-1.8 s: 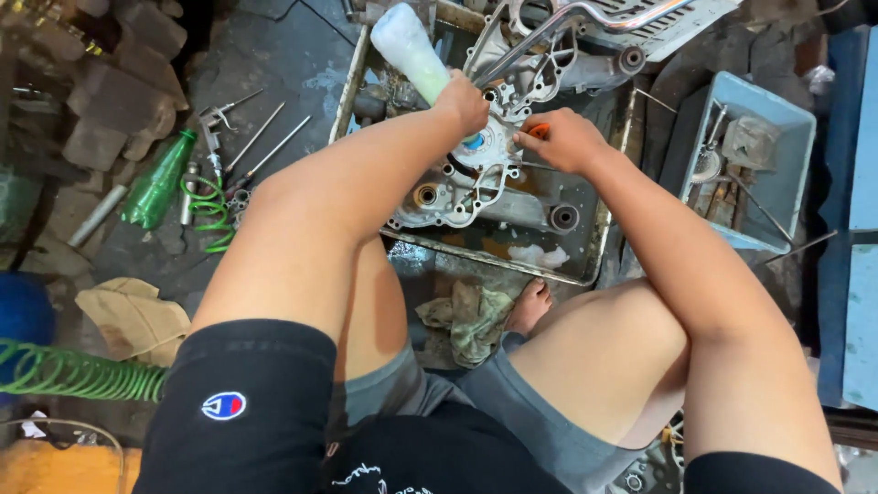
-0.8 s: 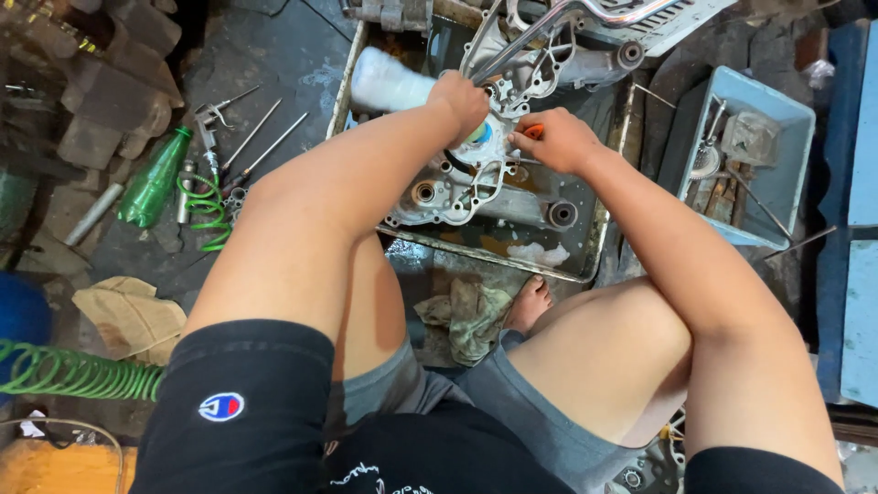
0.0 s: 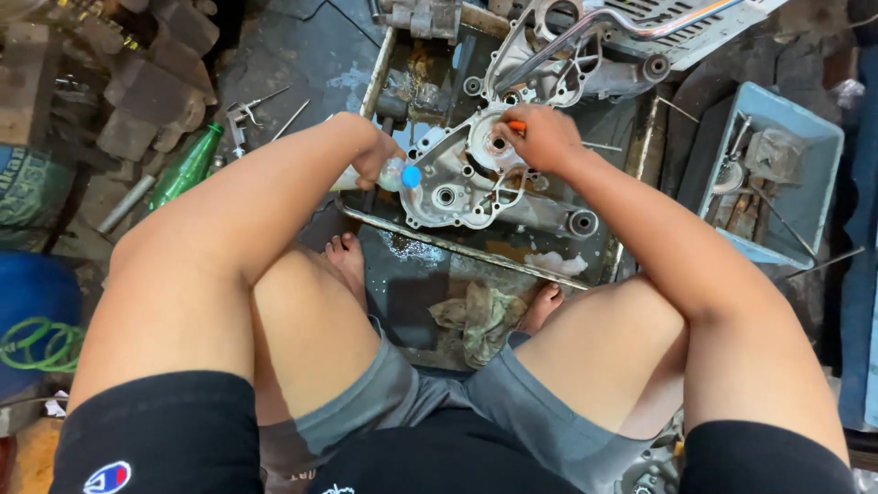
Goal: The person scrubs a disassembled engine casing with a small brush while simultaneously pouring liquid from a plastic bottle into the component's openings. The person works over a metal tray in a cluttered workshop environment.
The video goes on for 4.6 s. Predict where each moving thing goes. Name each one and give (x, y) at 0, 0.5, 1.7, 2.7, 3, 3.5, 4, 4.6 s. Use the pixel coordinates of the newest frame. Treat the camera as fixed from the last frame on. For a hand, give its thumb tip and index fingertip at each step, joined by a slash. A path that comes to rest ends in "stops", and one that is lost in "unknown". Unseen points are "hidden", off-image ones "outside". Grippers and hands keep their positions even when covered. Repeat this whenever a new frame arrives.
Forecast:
clear plastic bottle with blue cap: (373, 174) (375, 177) (381, 173) (319, 154) (324, 153) (332, 156) (325, 148) (351, 136)
small orange-handled brush: (514, 126) (503, 125) (510, 125) (458, 171) (436, 172) (434, 182) (441, 174) (452, 180)
left hand: (355, 184)/(389, 166) (348, 183)/(386, 169) (360, 185)/(399, 161) (355, 167)/(359, 164) (383, 168)/(385, 162) (394, 187)/(383, 173) (388, 166)/(379, 162) (412, 155)/(408, 144)
right hand: (495, 128)/(496, 129) (481, 129)/(480, 129) (490, 132)/(492, 138) (444, 177)/(448, 174) (442, 177)/(456, 182) (443, 195)/(449, 199) (430, 171)/(435, 175) (446, 175)/(449, 170)

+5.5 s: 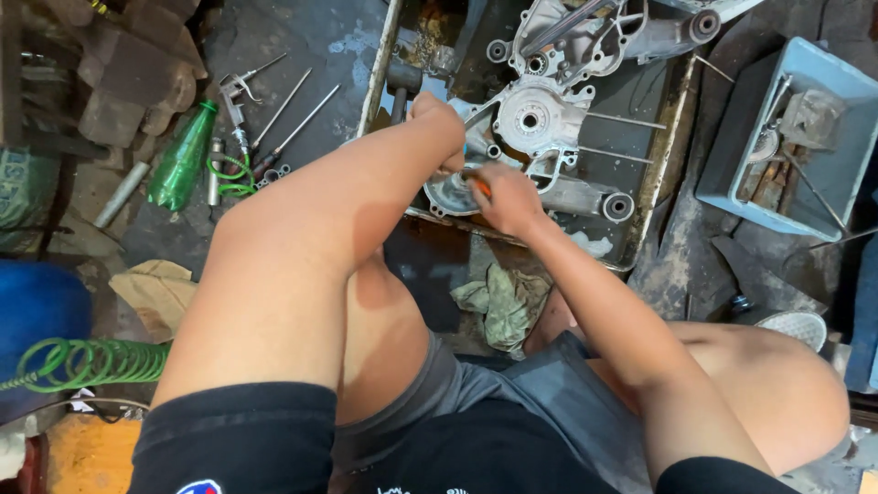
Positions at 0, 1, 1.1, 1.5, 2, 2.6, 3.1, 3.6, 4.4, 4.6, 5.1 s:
clear plastic bottle with blue cap: (457, 155) (458, 144) (452, 147) (416, 135) (440, 146) (433, 146) stops
small orange-handled brush: (479, 182) (487, 174) (495, 160) (482, 172) (466, 178) (461, 169) (459, 181) (463, 178) (464, 183) stops
left hand: (434, 156)/(436, 158) (439, 165)/(431, 151) (439, 168)/(428, 154) (406, 152)/(444, 113) (405, 149)/(433, 134) (400, 153)/(424, 131) (397, 156)/(422, 134) stops
right hand: (469, 184)/(474, 184) (474, 170)/(474, 165) (488, 156)/(488, 142) (474, 170)/(473, 152) (459, 178)/(458, 175) (454, 170)/(467, 180) (462, 191)/(478, 196) (452, 181)/(456, 179) (468, 186)/(478, 195) (476, 191)/(481, 194) (465, 194)/(478, 198)

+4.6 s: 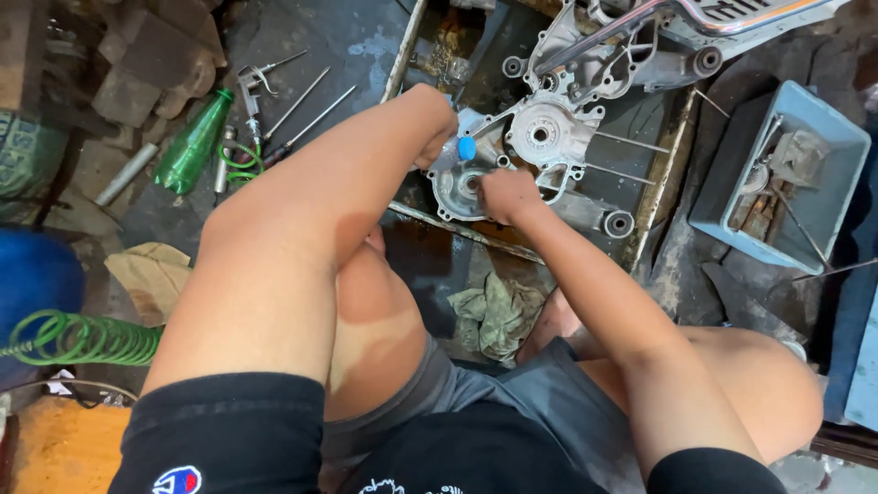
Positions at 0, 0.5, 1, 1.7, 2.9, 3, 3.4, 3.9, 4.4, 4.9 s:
clear plastic bottle with blue cap: (449, 150) (449, 150) (452, 149) (452, 148) (441, 135) (440, 134) (439, 134) (444, 140) (454, 126) (459, 131)
small orange-handled brush: (479, 189) (473, 191) (474, 185) (471, 179) (471, 175) (470, 182) (470, 176) (470, 172) (477, 165) (476, 180)
left hand: (418, 157)/(446, 139) (417, 155)/(441, 141) (416, 151)/(454, 134) (417, 151)/(444, 137) (413, 152)/(440, 124) (411, 150)/(436, 122) (407, 151)/(429, 126) (413, 147)/(428, 130) (419, 136)/(446, 112) (430, 134)/(437, 126)
right hand: (488, 196)/(493, 199) (477, 198)/(489, 203) (467, 187)/(478, 200) (466, 180)/(465, 184) (467, 181)/(478, 186) (470, 191)/(478, 198) (473, 183)/(478, 184) (470, 178)/(477, 182) (471, 169)/(482, 179) (472, 186)/(487, 195)

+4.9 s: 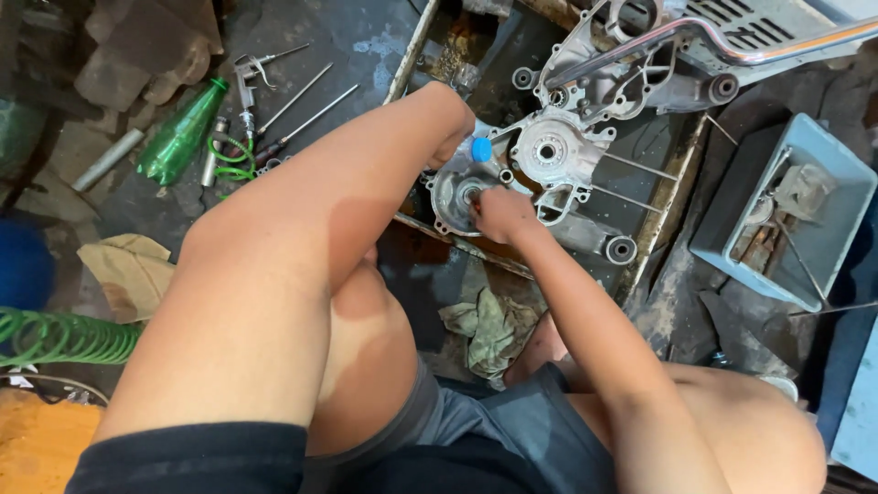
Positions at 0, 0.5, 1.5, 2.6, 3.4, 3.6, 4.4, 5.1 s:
small orange-handled brush: (476, 202) (476, 198) (487, 188) (483, 195) (482, 192) (483, 189) (488, 203) (478, 217)
left hand: (431, 153)/(440, 145) (423, 153)/(444, 140) (415, 153)/(436, 142) (415, 155)/(425, 146) (415, 159)/(430, 145) (416, 160)/(434, 145) (414, 155)/(455, 129) (413, 162)/(441, 134)
right hand: (471, 208)/(487, 219) (466, 199)/(469, 199) (475, 184)/(472, 183) (470, 198)/(459, 214) (464, 185)/(462, 193) (466, 182)/(466, 196) (472, 195)/(468, 192) (463, 212)/(462, 211)

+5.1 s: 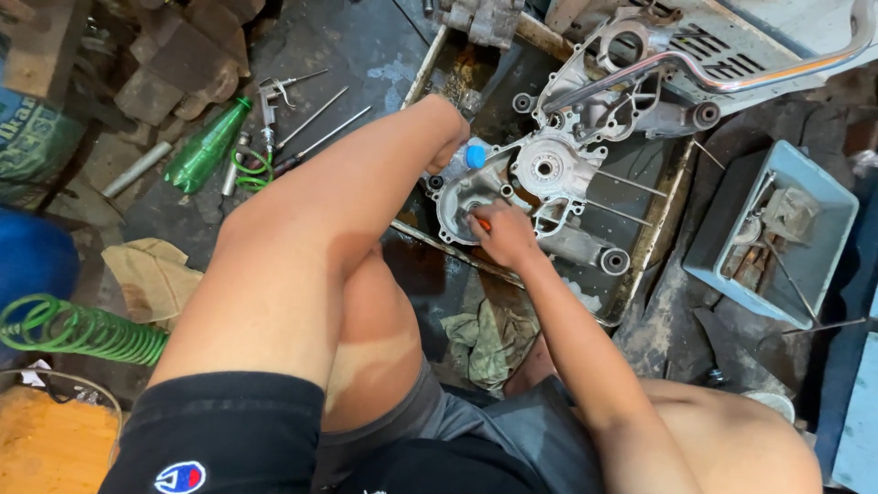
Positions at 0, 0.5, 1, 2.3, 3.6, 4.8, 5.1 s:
small orange-handled brush: (481, 222) (491, 203) (482, 213) (497, 216) (486, 189) (458, 224) (474, 218)
right hand: (467, 217)/(467, 217) (480, 196)/(478, 198) (468, 207)/(470, 203) (488, 201)/(487, 194) (478, 205)/(481, 194) (458, 247)/(456, 235) (467, 231)/(468, 231)

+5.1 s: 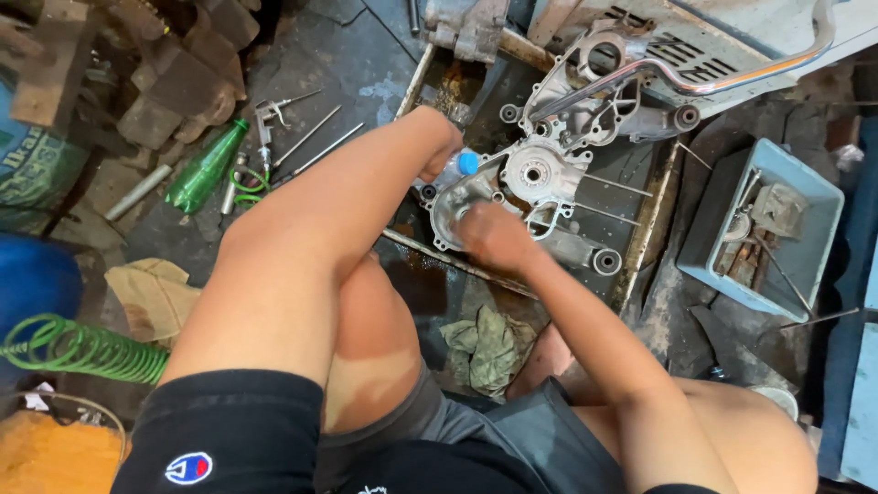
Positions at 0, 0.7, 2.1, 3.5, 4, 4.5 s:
small orange-handled brush: (466, 224) (493, 196) (487, 211) (472, 224) (469, 221) (476, 221)
right hand: (460, 236)/(462, 236) (472, 196)/(466, 203) (473, 212)/(462, 224) (465, 228)/(478, 238) (459, 221)/(466, 226) (471, 223)/(478, 227)

